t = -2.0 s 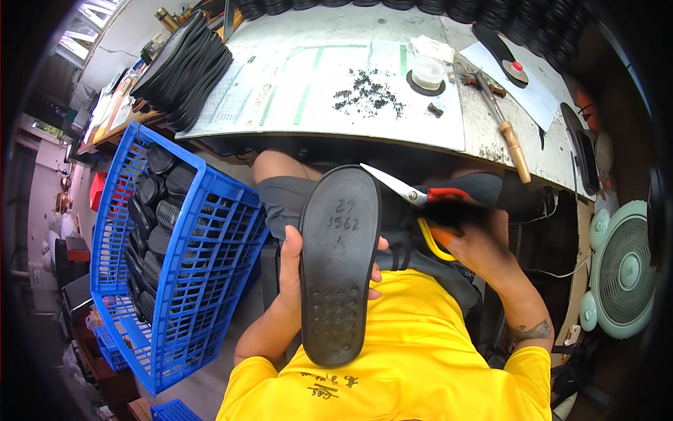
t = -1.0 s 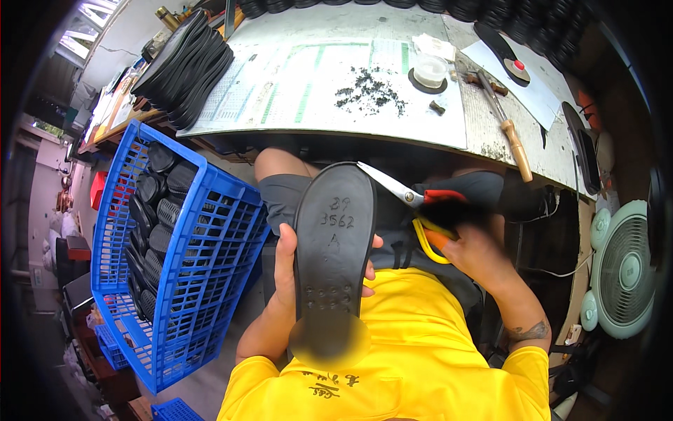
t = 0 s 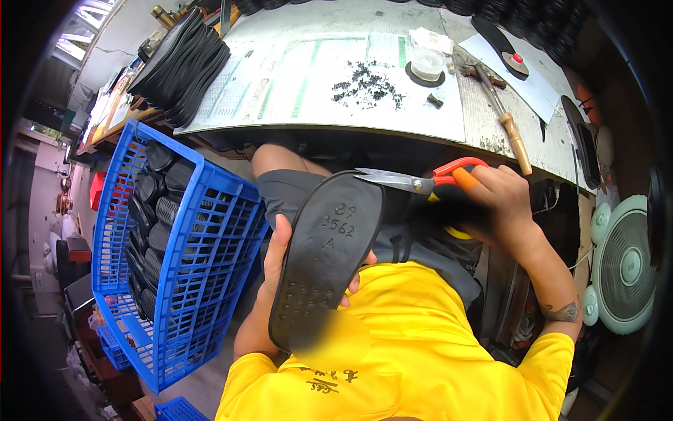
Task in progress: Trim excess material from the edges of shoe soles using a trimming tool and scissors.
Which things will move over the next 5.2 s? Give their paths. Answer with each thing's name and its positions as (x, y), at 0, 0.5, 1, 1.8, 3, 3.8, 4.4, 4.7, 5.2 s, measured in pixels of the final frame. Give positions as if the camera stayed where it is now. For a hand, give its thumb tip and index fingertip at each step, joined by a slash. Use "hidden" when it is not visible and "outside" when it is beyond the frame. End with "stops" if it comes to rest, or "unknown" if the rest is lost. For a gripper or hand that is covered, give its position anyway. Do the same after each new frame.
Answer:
black rubber shoe sole: (322, 260) (322, 241) (326, 233) (329, 223) (333, 243) (327, 228) (342, 190) (332, 183) (331, 187)
scissors with red and yellow handles: (427, 186) (441, 185) (438, 200) (445, 198) (551, 135) stops
wooden-handled hot trimming iron: (503, 114) (503, 114) (503, 114) (503, 114) (503, 114) (503, 114) (511, 126) (521, 108) (433, 121)
left hand: (271, 211)/(358, 215) (281, 242)/(347, 212) (313, 270)/(338, 203) (319, 231)/(338, 200) (300, 204)/(360, 211) (290, 177)/(362, 187) (330, 169)/(351, 160) (332, 178)/(343, 156) (334, 173)/(341, 159)
right hand: (453, 213)/(459, 178) (452, 213)/(461, 185) (442, 229)/(444, 213) (446, 229)/(450, 213) (414, 173)/(411, 152) (362, 166)/(354, 156) (510, 147)/(519, 139) (519, 136)/(520, 131) (454, 140)/(448, 111)

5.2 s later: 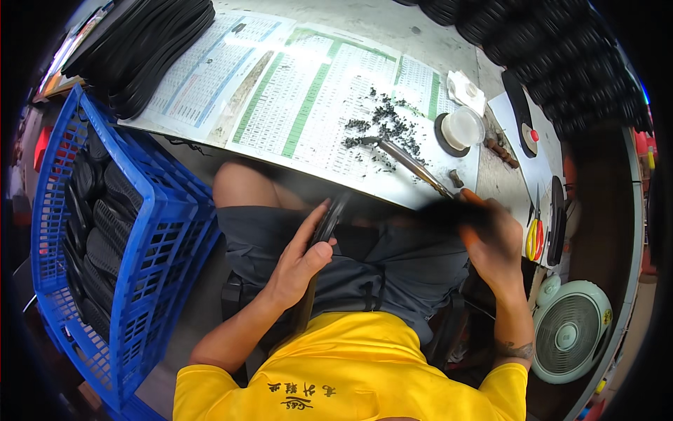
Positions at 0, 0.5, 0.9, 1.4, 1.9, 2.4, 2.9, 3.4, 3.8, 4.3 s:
black rubber shoe sole: (317, 248) (314, 249) (314, 247) (314, 248) (316, 258) (316, 264) stops
wooden-handled hot trimming iron: (442, 189) (430, 194) (431, 194) (434, 193) (428, 203) (415, 234) (415, 233) (414, 232) (414, 231) (420, 222)
left hand: (329, 244)/(327, 204) (329, 243)/(326, 203) (328, 239)/(325, 202) (324, 237)/(325, 202) (316, 232)/(325, 202) (315, 233)/(330, 202) (315, 234)/(330, 202) (311, 231)/(338, 213) stops
right hand: (459, 223)/(466, 194) (454, 225)/(457, 195) (458, 227)/(460, 197) (459, 227)/(462, 198) (457, 240)/(460, 215) (443, 268)/(444, 238) stops

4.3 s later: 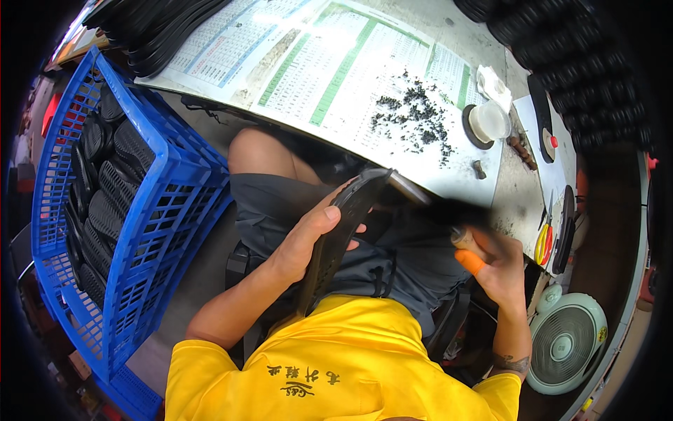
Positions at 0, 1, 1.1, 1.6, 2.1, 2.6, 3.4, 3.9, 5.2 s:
wooden-handled hot trimming iron: (436, 210) (459, 175) (459, 175) (460, 173) (437, 212) (434, 211) (433, 213) (433, 214) (463, 170)
left hand: (334, 206)/(358, 191) (333, 206)/(347, 179) unknown
right hand: (456, 255)/(462, 227) (478, 209)/(485, 180) (478, 209)/(485, 181) (480, 210)/(486, 187) (464, 252)/(467, 224) (461, 252)/(465, 223) unknown

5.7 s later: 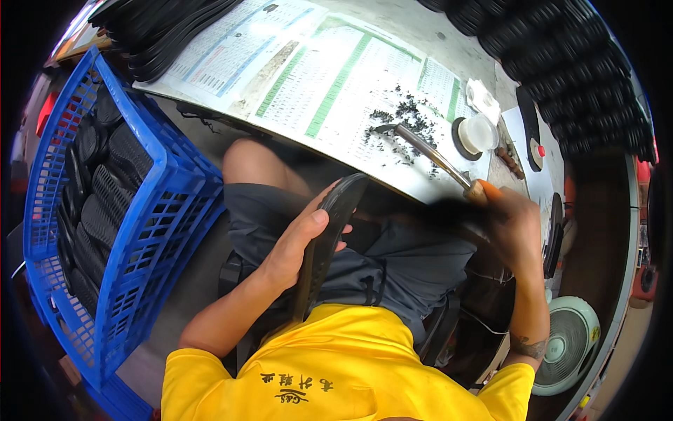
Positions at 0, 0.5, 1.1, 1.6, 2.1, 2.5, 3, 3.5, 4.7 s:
black rubber shoe sole: (323, 242) (322, 244) (320, 245) (327, 248) (325, 253) (327, 253) (327, 259) (325, 253) (321, 245)
wooden-handled hot trimming iron: (455, 176) (426, 216) (421, 222) (424, 218) (419, 227) (426, 218) (421, 227) (424, 224) (453, 183)
left hand: (322, 208)/(340, 188) (322, 208)/(343, 188) (321, 207)/(343, 191) (317, 206)/(357, 206) (317, 206)/(362, 212) (316, 202)/(366, 214) (313, 202)/(368, 217) (322, 211)/(357, 203) (327, 219)/(340, 184)
right hand: (475, 208)/(480, 188) (452, 261)/(456, 233) (447, 262)/(451, 235) (447, 261)/(451, 235) (444, 265)/(447, 237) (447, 264)/(450, 236) (445, 264)/(448, 235) (447, 268)/(450, 241) (471, 216)/(477, 191)

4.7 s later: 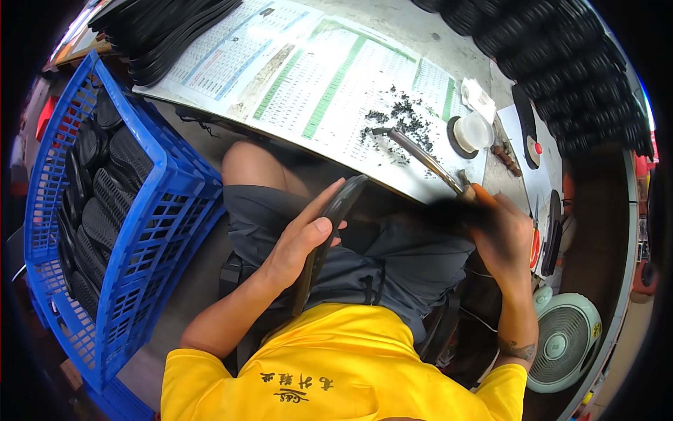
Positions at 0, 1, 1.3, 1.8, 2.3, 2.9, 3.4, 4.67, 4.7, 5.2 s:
wooden-handled hot trimming iron: (449, 182) (452, 183) (442, 199) (420, 218) (417, 224) (425, 214) (419, 229) (424, 227) (423, 227) (412, 230)
left hand: (324, 219)/(337, 185) (323, 214)/(337, 185) (314, 207)/(338, 187) (313, 208)/(339, 188) (314, 208)/(340, 188) (315, 210)/(337, 186) (321, 217)/(335, 182) (323, 221)/(337, 185) (322, 218)/(340, 187) (313, 208)/(352, 202)
right hand: (468, 214)/(473, 189) (471, 215)/(477, 198) (465, 243)/(469, 216) (446, 261)/(449, 233) (444, 263)/(447, 234) (448, 262)/(452, 233) (446, 269)/(449, 241) (445, 269)/(449, 245) (443, 269)/(447, 245) (432, 267)/(435, 244)

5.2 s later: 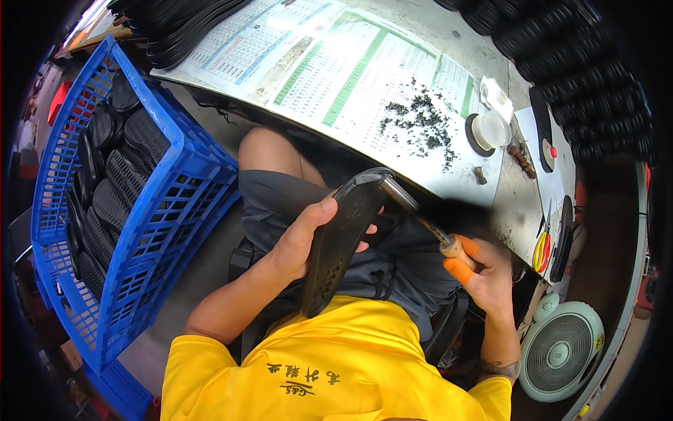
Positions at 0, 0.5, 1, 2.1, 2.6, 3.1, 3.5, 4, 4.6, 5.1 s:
black rubber shoe sole: (338, 240) (337, 240) (335, 237) (340, 217) (340, 215) (340, 225) (339, 233) (341, 236) stops
wooden-handled hot trimming iron: (427, 224) (425, 228) (429, 234) (443, 228) (448, 249) (445, 230) (446, 224) (436, 222) (427, 229) (430, 227)
left hand: (330, 196)/(368, 193) (331, 199)/(366, 189) (339, 204)/(360, 178) (353, 224)/(352, 170) (354, 232)/(352, 172) unknown
right hand: (444, 263)/(449, 240) (445, 266)/(451, 244) (450, 271)/(455, 248) (460, 275)/(466, 252) (466, 282)/(473, 256) (468, 274)/(475, 252) (462, 273)/(469, 248) (450, 266)/(456, 243) (441, 267)/(447, 246) (443, 265)/(450, 244)

